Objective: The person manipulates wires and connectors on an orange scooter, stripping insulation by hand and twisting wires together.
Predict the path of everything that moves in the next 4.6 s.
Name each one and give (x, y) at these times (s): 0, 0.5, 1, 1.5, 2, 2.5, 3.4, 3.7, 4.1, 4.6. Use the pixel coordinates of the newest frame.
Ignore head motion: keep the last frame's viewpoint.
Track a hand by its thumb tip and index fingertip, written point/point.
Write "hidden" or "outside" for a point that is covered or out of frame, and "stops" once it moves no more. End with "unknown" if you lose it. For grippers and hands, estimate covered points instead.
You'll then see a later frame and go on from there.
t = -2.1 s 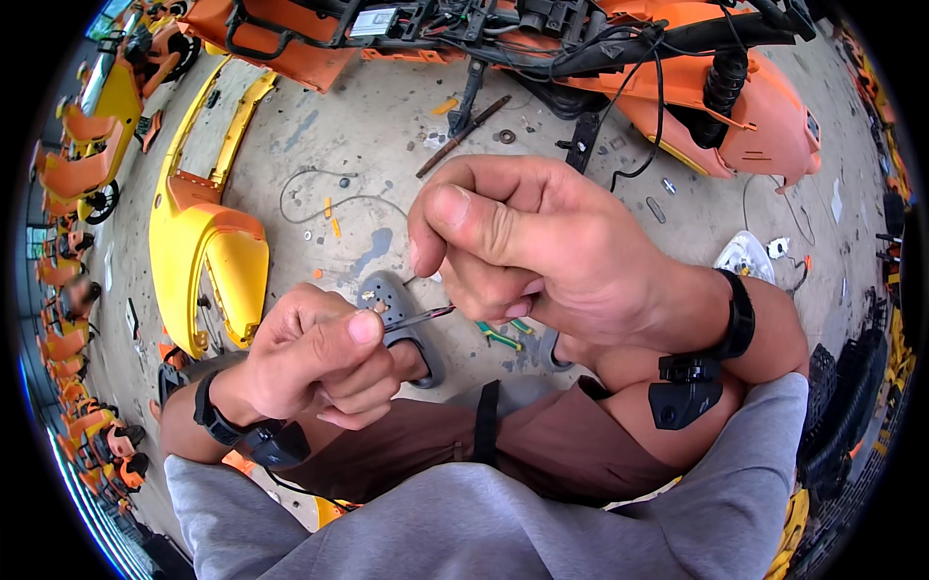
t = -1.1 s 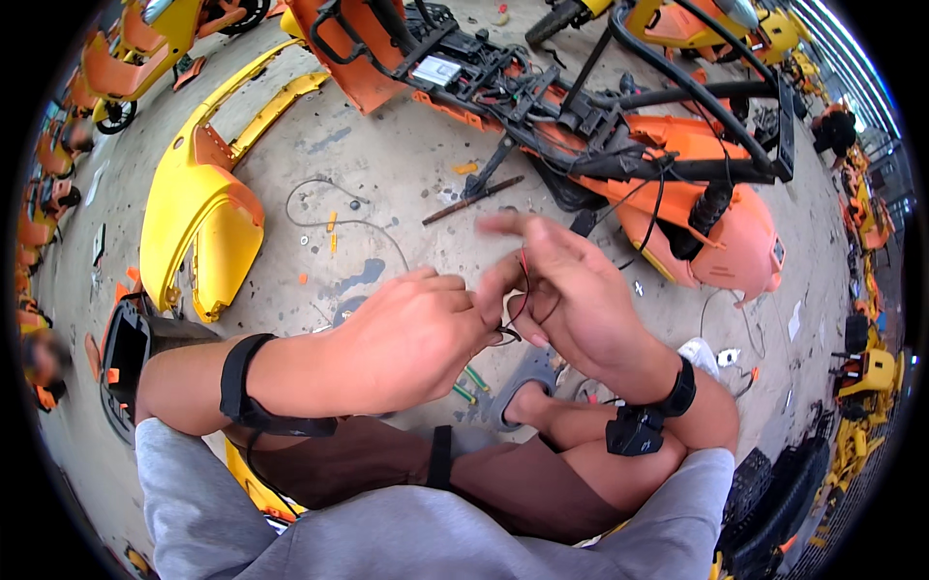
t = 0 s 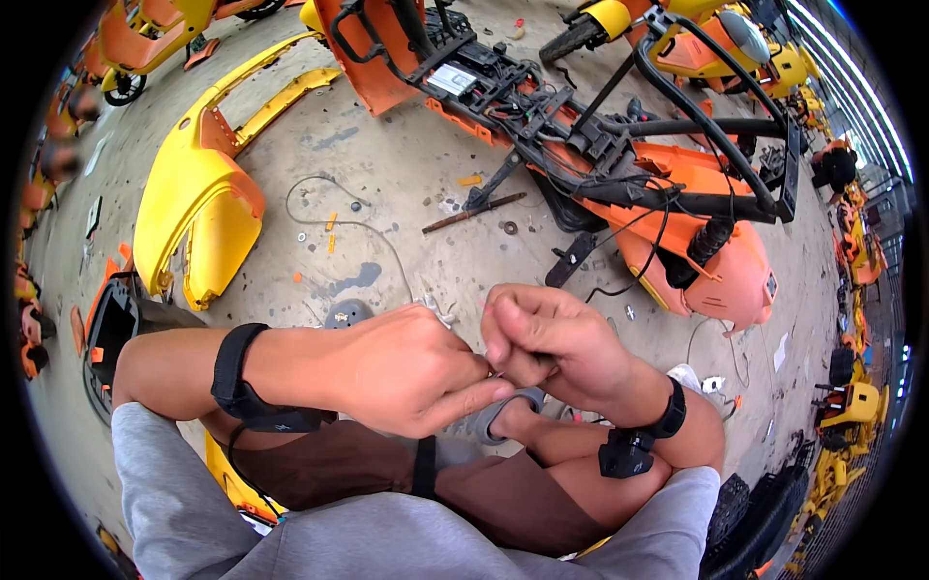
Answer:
black cable with red and black inner wires: (491, 373) (470, 375) (470, 367) (485, 356) (494, 331) (485, 320) (477, 386) (489, 385) (488, 377) (472, 378)
left hand: (493, 401)/(448, 396) (461, 393)/(411, 395) (440, 382)/(385, 390) (448, 370)/(406, 381) (478, 340)/(469, 345) (472, 327)/(470, 331) (483, 409)/(417, 404) (476, 414)/(409, 413) (459, 402)/(398, 406) (431, 398)/(368, 399)
right hand: (510, 295)/(496, 351) (491, 326)/(489, 374) (512, 314)/(502, 356) (531, 291)/(518, 345) (562, 255)/(518, 238) (510, 296)/(497, 293) (559, 283)/(531, 304) (571, 316)/(539, 334) (586, 323)/(551, 333) (599, 318)/(568, 334)

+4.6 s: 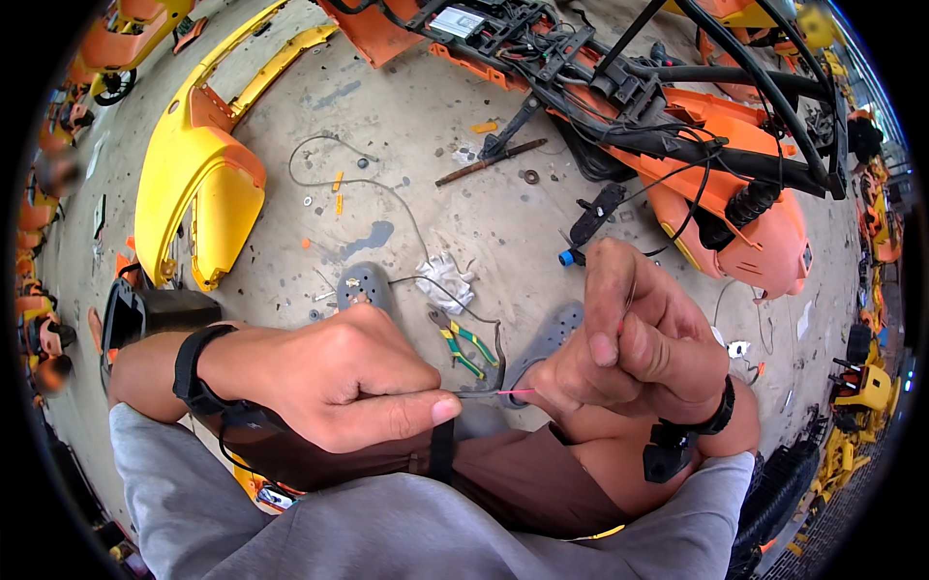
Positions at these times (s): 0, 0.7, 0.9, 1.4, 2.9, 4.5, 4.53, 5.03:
black cable with red and black inner wires: (486, 393) (504, 357) (512, 325) (533, 303) (483, 378) (517, 303) (515, 305) (499, 310)
left hand: (439, 405)/(366, 406) (494, 342)/(498, 323) (502, 327)/(503, 314) (528, 307)/(515, 325) (441, 381)/(376, 393) (501, 330)/(503, 326) (500, 327)/(501, 324) (488, 325)/(485, 330)
right hand: (654, 329)/(610, 339) (615, 222)/(558, 236) (624, 211)/(528, 174) (612, 235)/(550, 231) (648, 297)/(618, 351) (615, 232)/(519, 197) (602, 238)/(511, 207) (537, 310)/(535, 257)

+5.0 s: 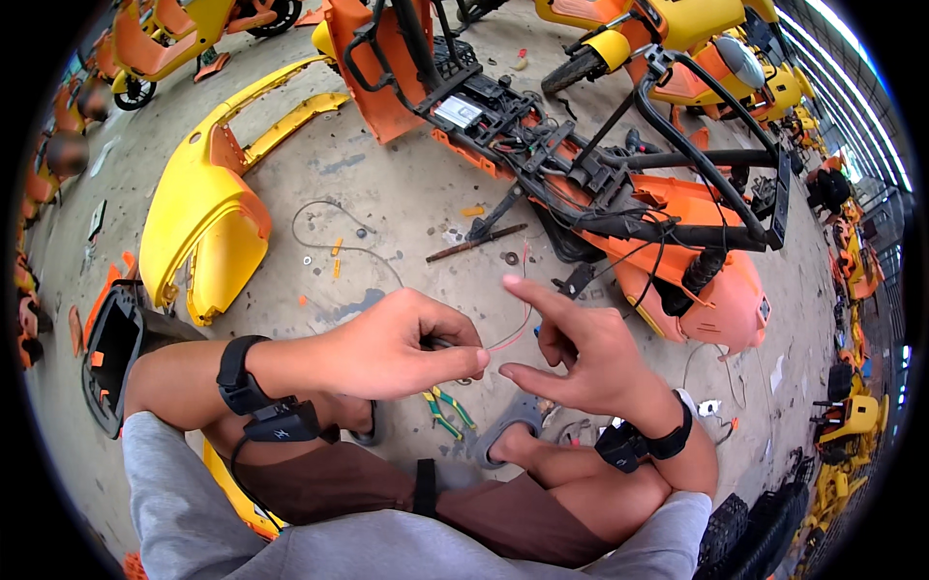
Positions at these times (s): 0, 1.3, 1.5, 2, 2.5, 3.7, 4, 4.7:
black cable with red and black inner wires: (491, 351) (499, 391) (492, 377) (475, 380) (459, 372) (479, 369) (483, 397) (477, 404)
left hand: (484, 359)/(478, 368) (496, 383)/(441, 421) (478, 369)/(420, 415) (458, 367)/(396, 397) (430, 356)/(370, 386) (476, 357)/(443, 394) (480, 385)/(430, 418) (461, 386)/(401, 403)
right hand: (519, 352)/(518, 312) (493, 404)/(540, 424) (504, 378)/(553, 418) (506, 374)/(546, 419) (523, 370)/(563, 411) (470, 385)/(492, 375) (469, 420)/(508, 410) (482, 414)/(525, 416)

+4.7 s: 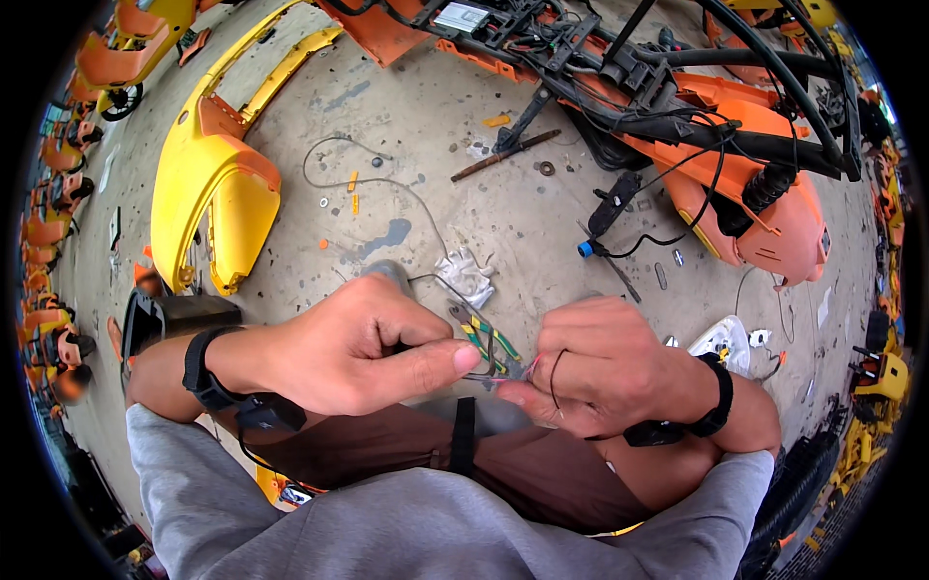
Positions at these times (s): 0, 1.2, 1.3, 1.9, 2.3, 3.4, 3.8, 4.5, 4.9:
black cable with red and black inner wires: (496, 378) (557, 312) (558, 292) (520, 236) (532, 256) (525, 288) (514, 258) (501, 269) (497, 330)
left hand: (471, 362)/(400, 383) (555, 310)/(558, 304) (544, 309)/(543, 311) (510, 274)/(512, 271) (526, 268)/(528, 268) (536, 298)/(535, 295) (514, 273)/(507, 275) (481, 209)/(514, 210) (504, 275)/(535, 273)
right hand: (505, 388)/(560, 389) (603, 242)/(592, 309) (603, 239)/(591, 293) (600, 227)/(568, 222) (551, 245)/(535, 235) (543, 217)/(522, 210) (538, 252)/(515, 246) (665, 171)/(616, 165) (670, 168)/(619, 171)

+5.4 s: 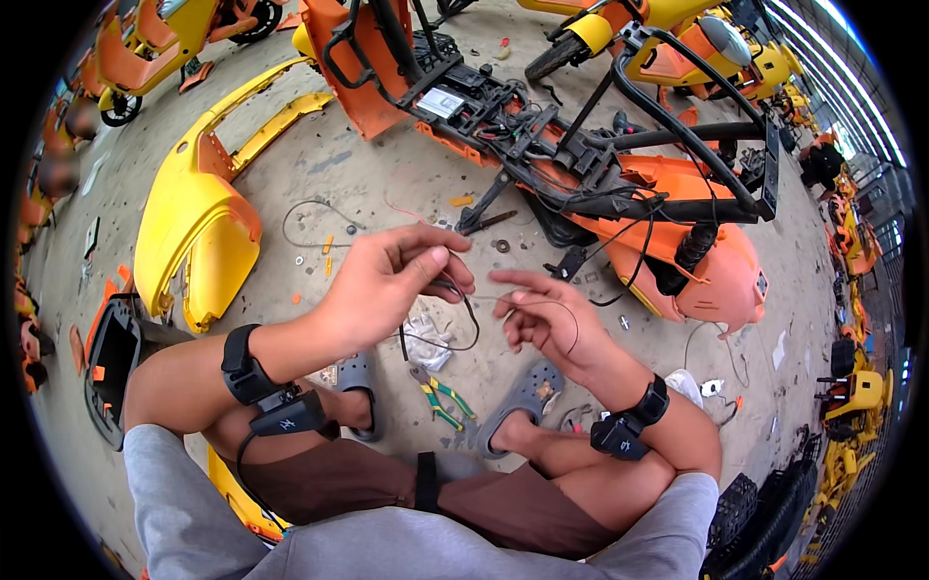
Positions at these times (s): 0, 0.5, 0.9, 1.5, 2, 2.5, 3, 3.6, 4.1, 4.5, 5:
black cable with red and black inner wires: (467, 300) (464, 308) (476, 315) (488, 333) (495, 328) (487, 319) (490, 311) (495, 288) (499, 292) (485, 308) (496, 292)
left hand: (445, 250)/(467, 249) (465, 278)/(484, 275) (471, 308)/(480, 314) (466, 352)/(476, 346) (487, 345)/(482, 336) (477, 329)/(466, 323) (485, 310)/(474, 321) (486, 292)/(479, 307) (490, 297)/(486, 316) (482, 307)/(479, 322) (489, 299)/(482, 321)
right hand: (522, 296)/(496, 275) (501, 305)/(486, 281) (531, 265)/(485, 282) (493, 291)/(478, 305) (515, 276)/(501, 293) (519, 277)/(506, 291) (524, 274)/(508, 283) (556, 262)/(545, 259) (609, 231)/(586, 220) (491, 321)/(489, 284) (533, 286)/(533, 298)

